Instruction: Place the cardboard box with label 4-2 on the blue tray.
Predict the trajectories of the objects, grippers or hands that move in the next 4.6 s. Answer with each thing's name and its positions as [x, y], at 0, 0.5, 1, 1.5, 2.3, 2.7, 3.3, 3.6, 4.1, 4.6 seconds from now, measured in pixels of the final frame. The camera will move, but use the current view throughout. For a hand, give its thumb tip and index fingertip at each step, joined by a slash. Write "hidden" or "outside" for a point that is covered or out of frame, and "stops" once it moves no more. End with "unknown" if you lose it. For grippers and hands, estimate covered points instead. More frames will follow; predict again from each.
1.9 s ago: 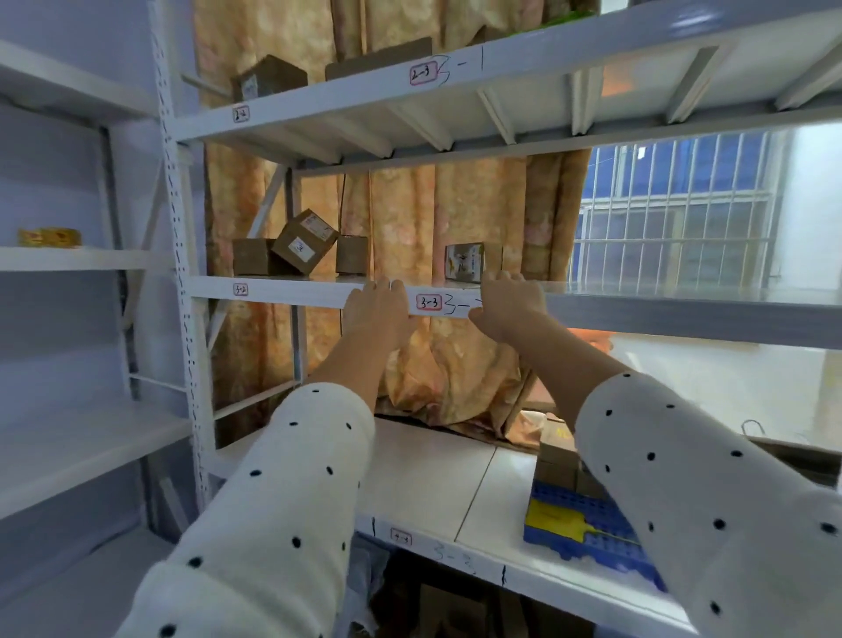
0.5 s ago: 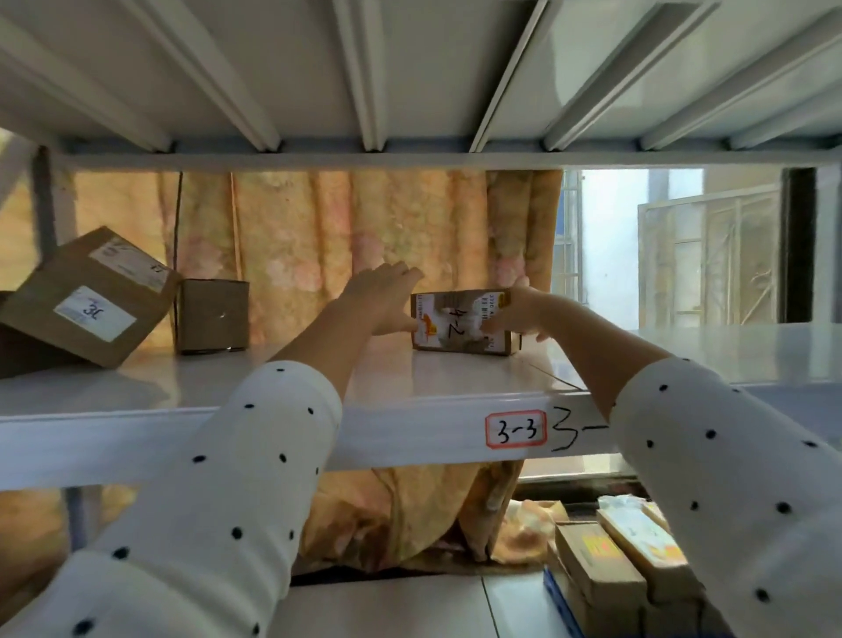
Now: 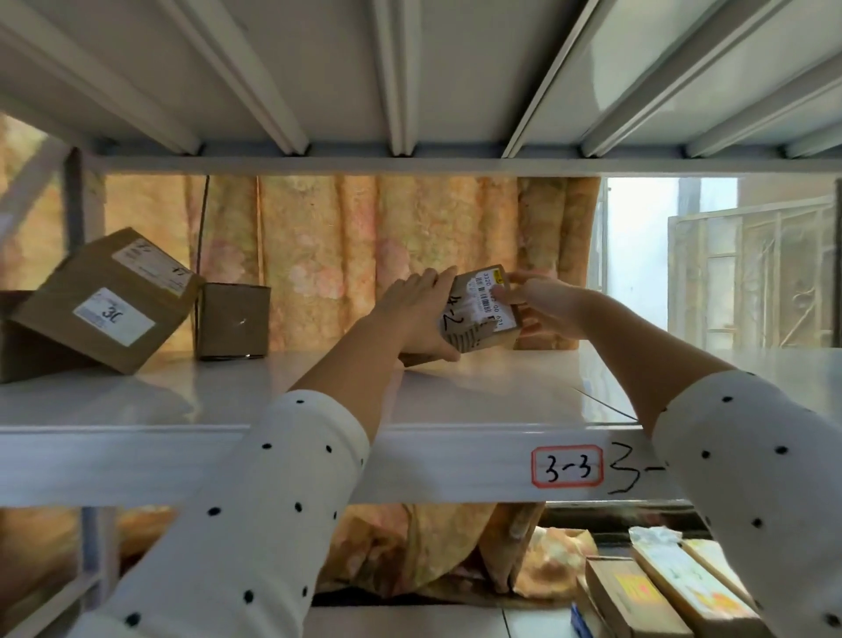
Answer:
small cardboard box labeled 4-2: [462, 316] [471, 294] [529, 278] outside hidden hidden outside outside outside outside
left hand: [462, 357]/[456, 264] [473, 338]/[440, 268] [539, 332]/[484, 245] outside/[834, 229] unknown
right hand: [490, 296]/[488, 292] [532, 279]/[525, 295] [626, 297]/[643, 285] outside unknown

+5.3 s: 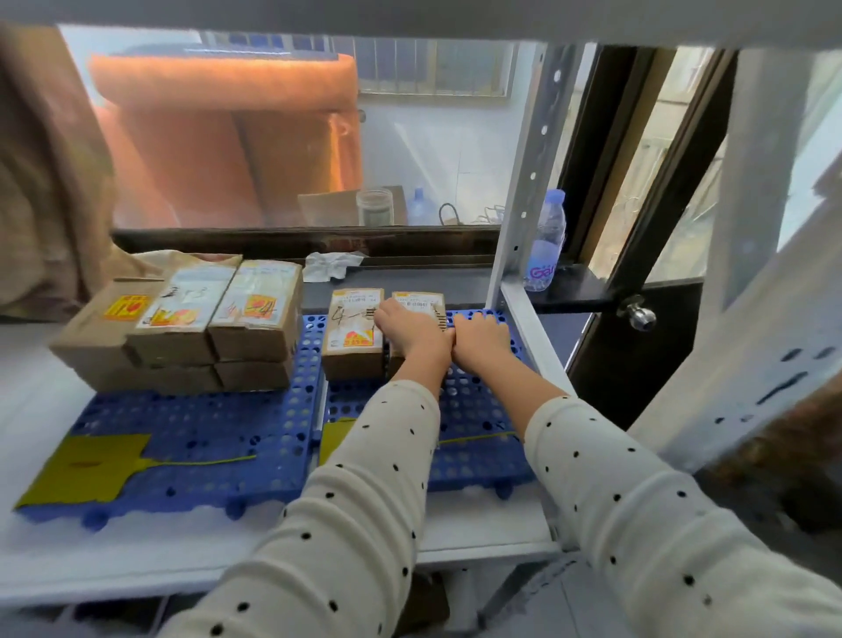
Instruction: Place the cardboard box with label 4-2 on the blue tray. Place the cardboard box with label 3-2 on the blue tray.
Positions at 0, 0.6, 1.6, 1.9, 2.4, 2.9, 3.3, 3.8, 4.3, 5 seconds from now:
small cardboard box labeled 4-2: [418, 321] [414, 317] [416, 339] stops
left hand: [436, 336]/[400, 338] [441, 310]/[386, 311] [222, 388]/[182, 311] [50, 542]/outside unknown
right hand: [455, 332]/[460, 320] [448, 326]/[453, 312] [325, 380]/[356, 299] [213, 536]/[285, 367] unknown

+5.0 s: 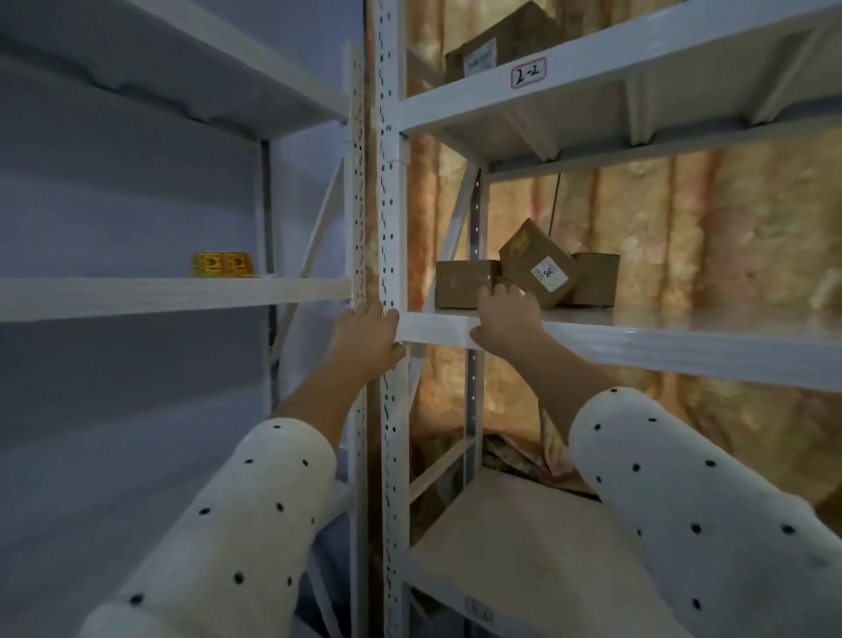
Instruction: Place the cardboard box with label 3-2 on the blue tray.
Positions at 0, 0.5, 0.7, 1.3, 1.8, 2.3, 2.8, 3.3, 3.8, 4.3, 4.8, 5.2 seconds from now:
plain cardboard box labeled 3-2: [464, 284] [464, 284] [476, 285] [490, 288] [483, 250] [488, 236] [505, 230] [597, 289] outside hidden hidden hidden
left hand: [401, 335]/[390, 315] [453, 287]/[436, 269] [456, 272]/[437, 260] [451, 255]/[441, 265] [446, 253]/[440, 261] [448, 250]/[447, 244] [451, 241]/[453, 227] [502, 325]/[525, 287] outside unknown
right hand: [473, 324]/[484, 294] [482, 281]/[501, 266] [480, 262]/[496, 261] [488, 252]/[504, 269] [489, 243]/[501, 258] [477, 251]/[509, 256] [482, 248]/[512, 252] [539, 346]/[609, 333] outside unknown

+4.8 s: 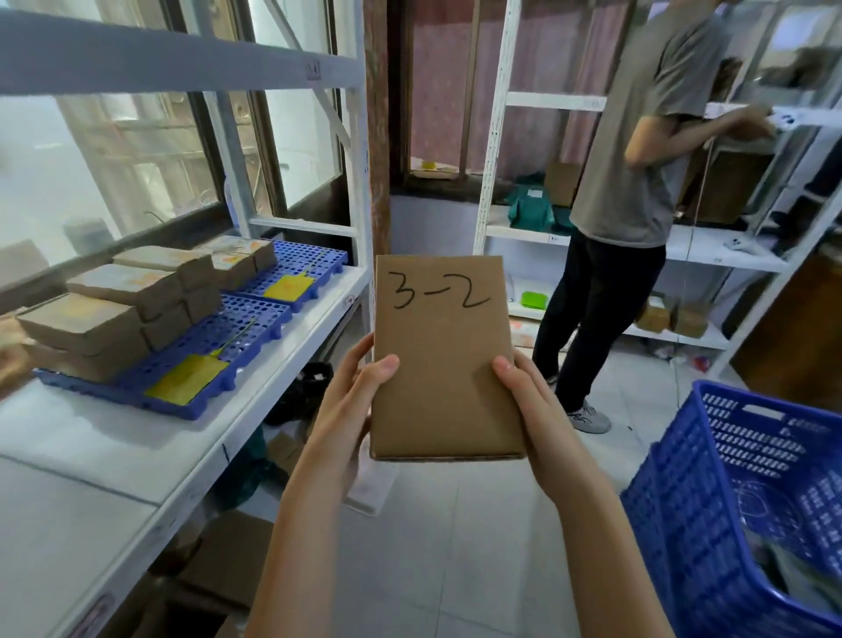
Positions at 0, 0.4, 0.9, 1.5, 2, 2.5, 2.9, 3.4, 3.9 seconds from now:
plain cardboard box labeled 3-2: [445, 357] [421, 296] [399, 234] [331, 223] [293, 204] [281, 216] [276, 223] [272, 231] [269, 234]
left hand: [405, 357]/[387, 333] [389, 282]/[382, 277] [377, 220]/[374, 226] [312, 210]/[312, 221] [273, 198]/[278, 204] [263, 209]/[260, 222] [261, 219]/[260, 230] [256, 220]/[247, 243] [253, 220]/[235, 242]
right hand: [490, 358]/[483, 339] [453, 289]/[448, 285] [427, 226]/[420, 226] [351, 212]/[344, 218] [307, 190]/[305, 196] [294, 194]/[294, 211] [287, 201]/[287, 215] [283, 207]/[283, 218] [280, 209]/[282, 216]

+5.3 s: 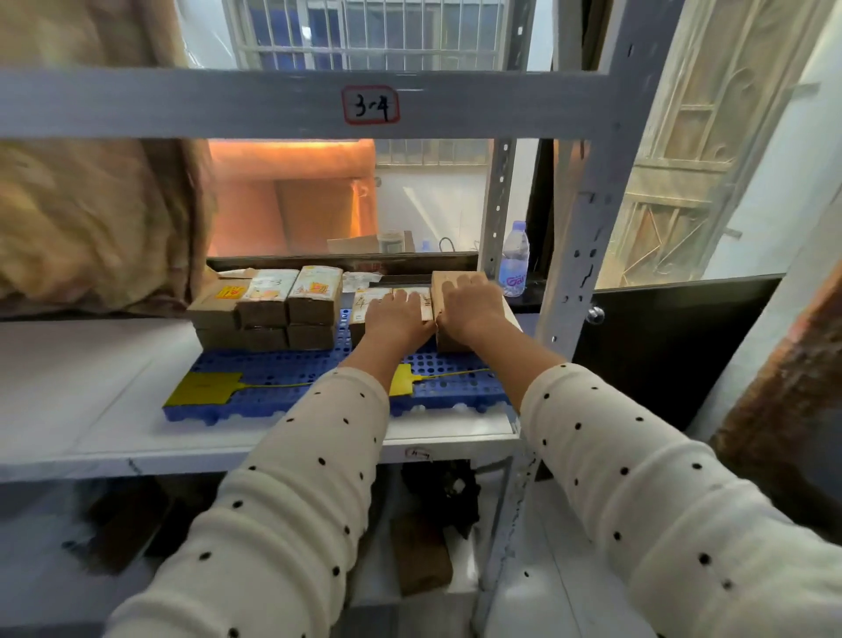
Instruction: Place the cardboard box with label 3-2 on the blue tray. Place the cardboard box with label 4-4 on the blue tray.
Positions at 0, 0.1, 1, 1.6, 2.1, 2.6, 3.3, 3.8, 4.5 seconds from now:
left hand: [437, 317]/[412, 290] [429, 321]/[398, 290] [143, 326]/[104, 246] unknown
right hand: [440, 306]/[449, 280] [434, 313]/[443, 285] [170, 330]/[225, 245] outside unknown

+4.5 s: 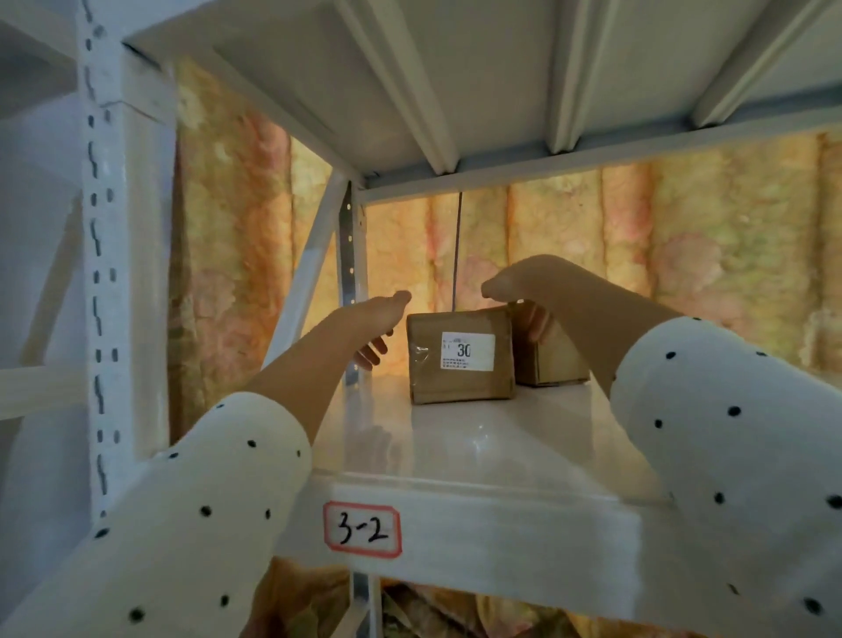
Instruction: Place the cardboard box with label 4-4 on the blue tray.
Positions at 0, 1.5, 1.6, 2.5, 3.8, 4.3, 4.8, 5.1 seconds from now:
cardboard box with white 4-4 label: [460, 355] [394, 252] [375, 258] hidden hidden hidden hidden hidden
left hand: [411, 294]/[393, 337] [362, 249]/[360, 228] [337, 272]/[343, 234] unknown
right hand: [497, 284]/[504, 273] [395, 244]/[440, 179] [364, 271]/[432, 165] unknown

